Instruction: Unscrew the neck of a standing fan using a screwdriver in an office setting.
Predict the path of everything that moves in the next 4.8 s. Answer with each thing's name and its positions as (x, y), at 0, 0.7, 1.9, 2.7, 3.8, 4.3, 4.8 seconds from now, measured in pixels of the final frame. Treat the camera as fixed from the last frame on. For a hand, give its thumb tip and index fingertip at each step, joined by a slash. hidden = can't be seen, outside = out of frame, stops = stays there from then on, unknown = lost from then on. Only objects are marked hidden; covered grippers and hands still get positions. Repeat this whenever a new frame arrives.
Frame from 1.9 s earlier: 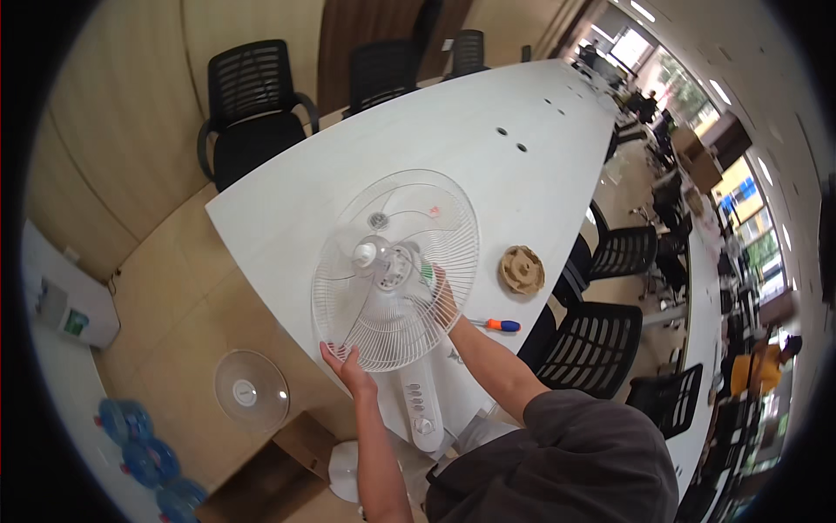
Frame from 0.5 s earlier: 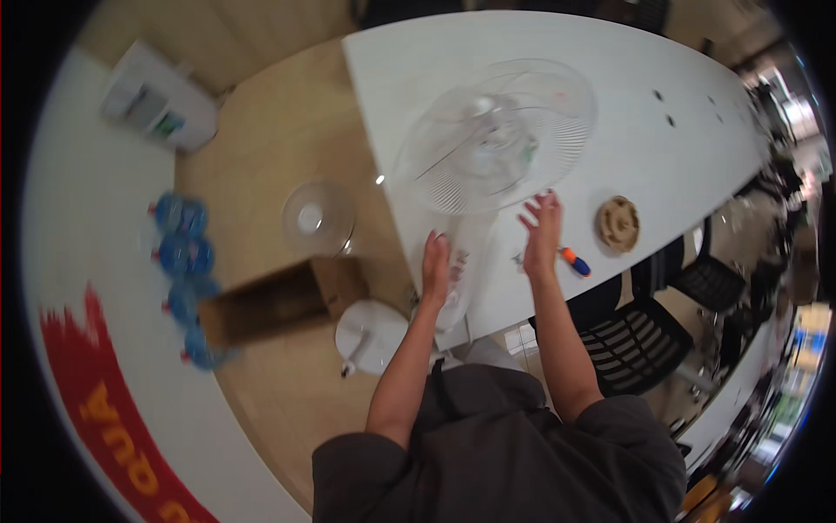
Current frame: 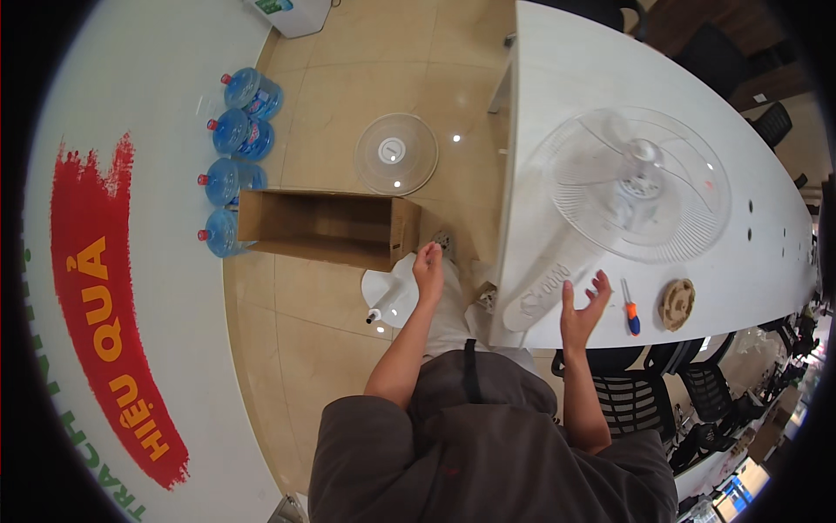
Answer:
white standing fan (head and neck): (624, 203) (624, 203) (624, 203) (640, 207) (599, 189) (598, 148) (551, 157)
round white front fan grille: (396, 153) (396, 153) (396, 153) (400, 128) (715, 4) (791, 267) (729, 254)
left hand: (439, 246)/(435, 243) (420, 171)/(420, 178) (431, 189)/(434, 186) (385, 123)/(382, 125) (705, 73)/(704, 52) (758, 287)/(770, 293) (696, 279)/(705, 280)
right hand: (569, 286)/(601, 273) (591, 317)/(624, 291) (600, 325)/(643, 299) (560, 301)/(591, 285) (527, 259)/(571, 241) (524, 259)/(565, 239) (507, 258)/(526, 239)

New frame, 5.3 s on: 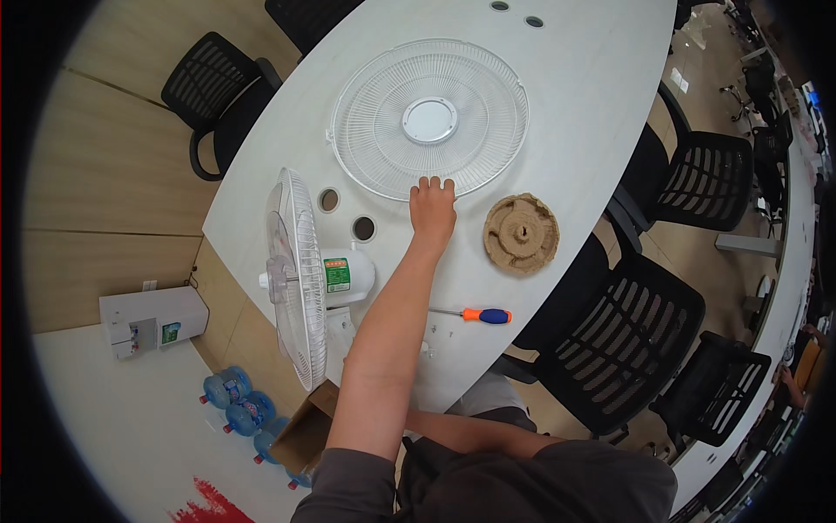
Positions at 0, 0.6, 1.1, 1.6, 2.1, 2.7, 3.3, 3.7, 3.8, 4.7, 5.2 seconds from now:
white standing fan (head and neck): (313, 290) (333, 280) (335, 291) (329, 299) (333, 293) (333, 287) (326, 296) stops
orange and blue screwdriver: (472, 314) (472, 314) (472, 314) (486, 282) (471, 322) (398, 292) (383, 329) (380, 330) (378, 330) (373, 330) (373, 325)
left hand: (445, 205)/(447, 194) (386, 385)/(372, 380) (405, 380)/(386, 365) (418, 400)/(384, 369) (413, 392)/(379, 371) (402, 383)/(368, 370) (368, 340)/(337, 320) (370, 344)/(337, 320) (369, 344)/(337, 320) (368, 340)/(341, 315) (361, 331)/(346, 312)
right hand: (355, 392)/(355, 376) (373, 371)/(364, 343) (478, 312)/(475, 290) (508, 289)/(500, 268) (471, 328)/(473, 318) (394, 305)/(412, 291) (399, 338)/(398, 323) (394, 339)/(396, 326) (392, 340)/(395, 327) (382, 335)/(387, 314) (382, 326)/(399, 312)

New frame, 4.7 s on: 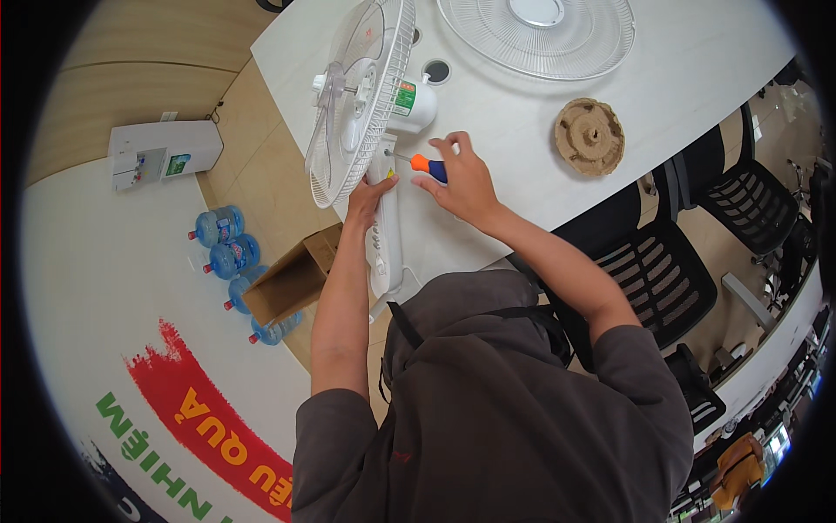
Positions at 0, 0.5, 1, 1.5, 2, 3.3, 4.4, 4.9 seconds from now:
right hand: (423, 174)/(437, 153) (426, 165)/(449, 157) (430, 164)/(444, 154) (422, 168)/(442, 141) (435, 157)/(456, 140) (429, 149)/(453, 134) (422, 153)/(445, 151) (434, 168)/(429, 164)

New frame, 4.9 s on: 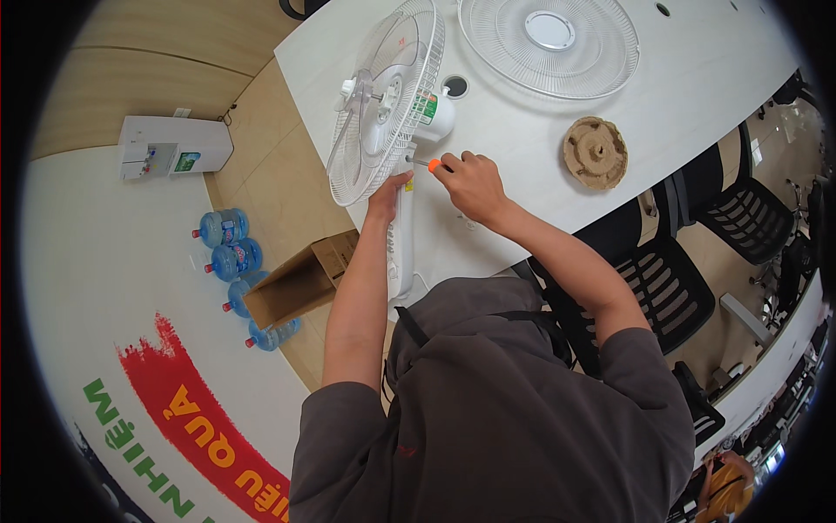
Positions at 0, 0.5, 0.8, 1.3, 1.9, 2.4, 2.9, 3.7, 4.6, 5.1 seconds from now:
left hand: (413, 175)/(404, 160) (428, 176)/(425, 174) (421, 159)/(437, 163) (426, 156)/(439, 154) (427, 160)/(440, 156) (432, 159)/(444, 155) (429, 158)/(438, 152) (422, 161)/(435, 158) (403, 172)/(394, 169) (399, 171)/(393, 159)
right hand: (450, 176)/(445, 172) (437, 178)/(443, 160) (449, 164)/(468, 151) (452, 178)/(454, 157) (450, 178)/(458, 158) (457, 175)/(460, 155) (452, 175)/(457, 156) (456, 181)/(450, 164) (443, 179)/(464, 171) (442, 173)/(451, 162)

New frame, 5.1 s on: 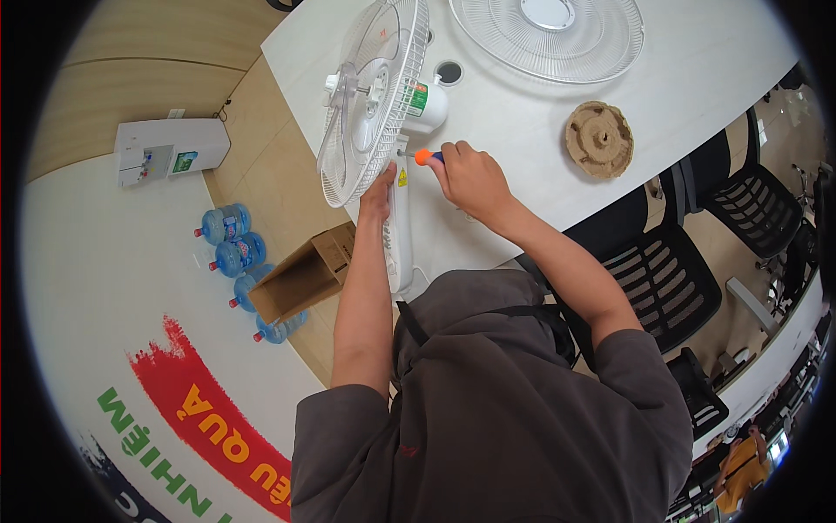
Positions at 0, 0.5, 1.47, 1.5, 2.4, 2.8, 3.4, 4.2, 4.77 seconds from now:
left hand: (394, 164)/(387, 151) (393, 167)/(385, 149) (393, 166)/(385, 150) (394, 167)/(385, 150) (394, 164)/(387, 150) (395, 165)/(387, 149) (396, 164)/(387, 151) (387, 161)/(380, 148) (375, 152)/(376, 141)
right hand: (437, 167)/(445, 155) (436, 163)/(445, 145) (431, 169)/(440, 142) (429, 169)/(439, 141) (438, 161)/(451, 137) (441, 158)/(446, 145) (441, 165)/(457, 137) (441, 155)/(455, 143) (443, 145)/(457, 125)

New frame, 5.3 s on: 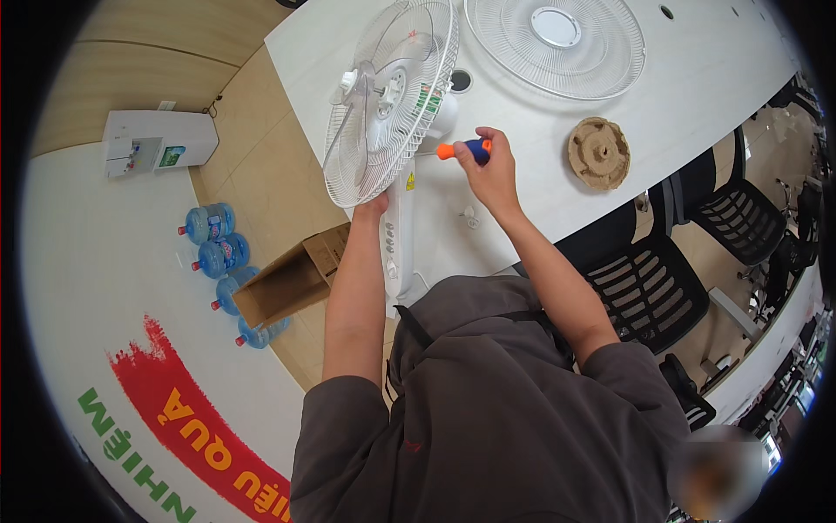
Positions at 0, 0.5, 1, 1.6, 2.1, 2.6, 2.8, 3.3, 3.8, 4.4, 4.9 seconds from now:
right hand: (452, 149)/(474, 133) (450, 157)/(464, 137) (449, 166)/(453, 146) (446, 167)/(455, 144) (442, 164)/(455, 150) (445, 158)/(455, 144) (452, 144)/(468, 130) (446, 164)/(450, 149) (446, 166)/(453, 147) (455, 152)/(465, 139) (446, 163)/(449, 145)

